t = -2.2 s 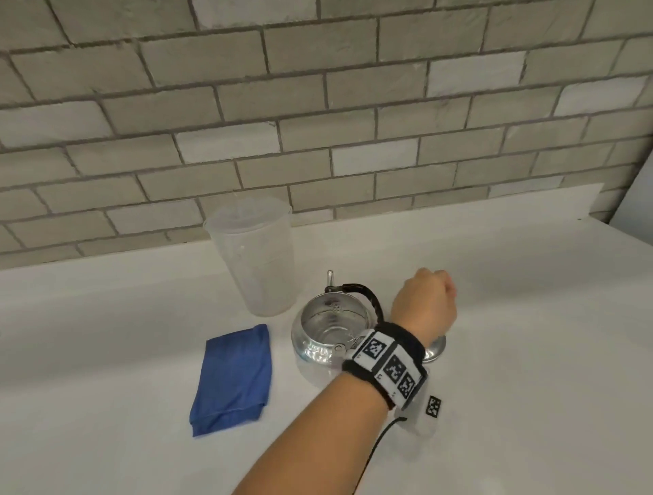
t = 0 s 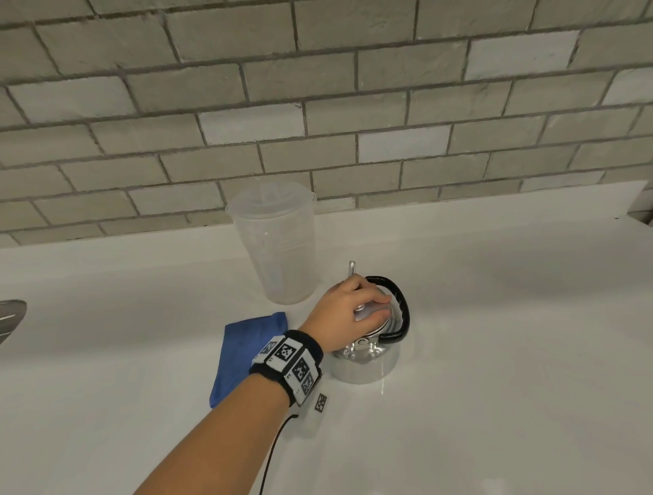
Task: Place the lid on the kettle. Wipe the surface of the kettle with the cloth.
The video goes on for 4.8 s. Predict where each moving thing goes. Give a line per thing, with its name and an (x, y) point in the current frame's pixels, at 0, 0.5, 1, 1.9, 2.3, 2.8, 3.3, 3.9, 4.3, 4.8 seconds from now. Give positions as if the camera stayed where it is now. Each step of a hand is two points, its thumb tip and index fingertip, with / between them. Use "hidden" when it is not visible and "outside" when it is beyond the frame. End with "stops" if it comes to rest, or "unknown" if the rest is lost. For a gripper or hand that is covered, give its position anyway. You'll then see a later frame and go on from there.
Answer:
round metal kettle lid with black knob: hidden hidden (355, 312) (355, 312) (355, 312) (355, 312) (362, 324) (351, 322) (347, 317) (345, 308)
silver kettle with black handle: (366, 338) (366, 338) (366, 338) (358, 335) (360, 338) (361, 345) (362, 350) (356, 346) (350, 343) (346, 329)
blue cloth: (243, 352) (243, 352) (276, 337) (327, 313) (330, 325) (327, 335) (322, 338) (317, 342) (328, 345) (341, 349)

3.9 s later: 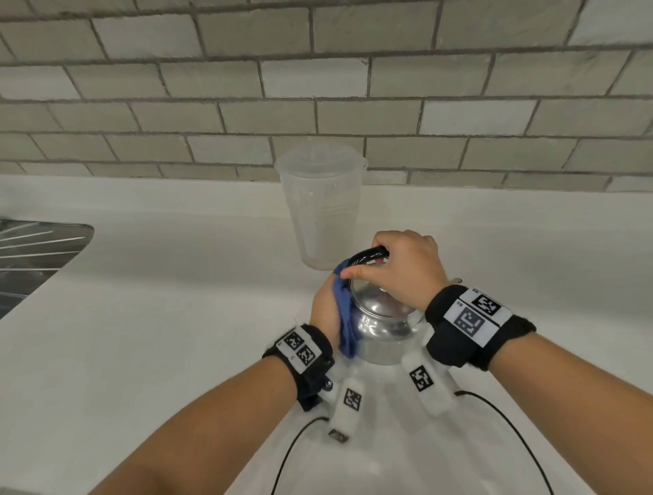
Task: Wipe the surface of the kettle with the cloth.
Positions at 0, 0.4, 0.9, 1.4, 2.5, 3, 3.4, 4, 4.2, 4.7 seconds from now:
round metal kettle lid with black knob: (384, 297) (381, 291) (379, 282) (384, 281) (379, 271) (364, 291) (358, 291) (366, 292) (376, 290) (374, 290)
silver kettle with black handle: (386, 319) (381, 317) (380, 302) (387, 305) (381, 298) (370, 311) (370, 304) (369, 303) (373, 306) (373, 312)
blue cloth: (345, 311) (355, 316) (367, 323) (361, 309) (354, 321) (314, 283) (351, 312) (355, 322) (359, 345) (300, 339)
right hand: (341, 273)/(380, 266) (345, 248)/(373, 254) (373, 230)/(365, 226) (394, 234)/(391, 227) (402, 231)/(403, 259) (346, 268)/(370, 260) (336, 260)/(360, 256) (341, 249)/(364, 258) (347, 246)/(366, 255) (347, 247)/(365, 258)

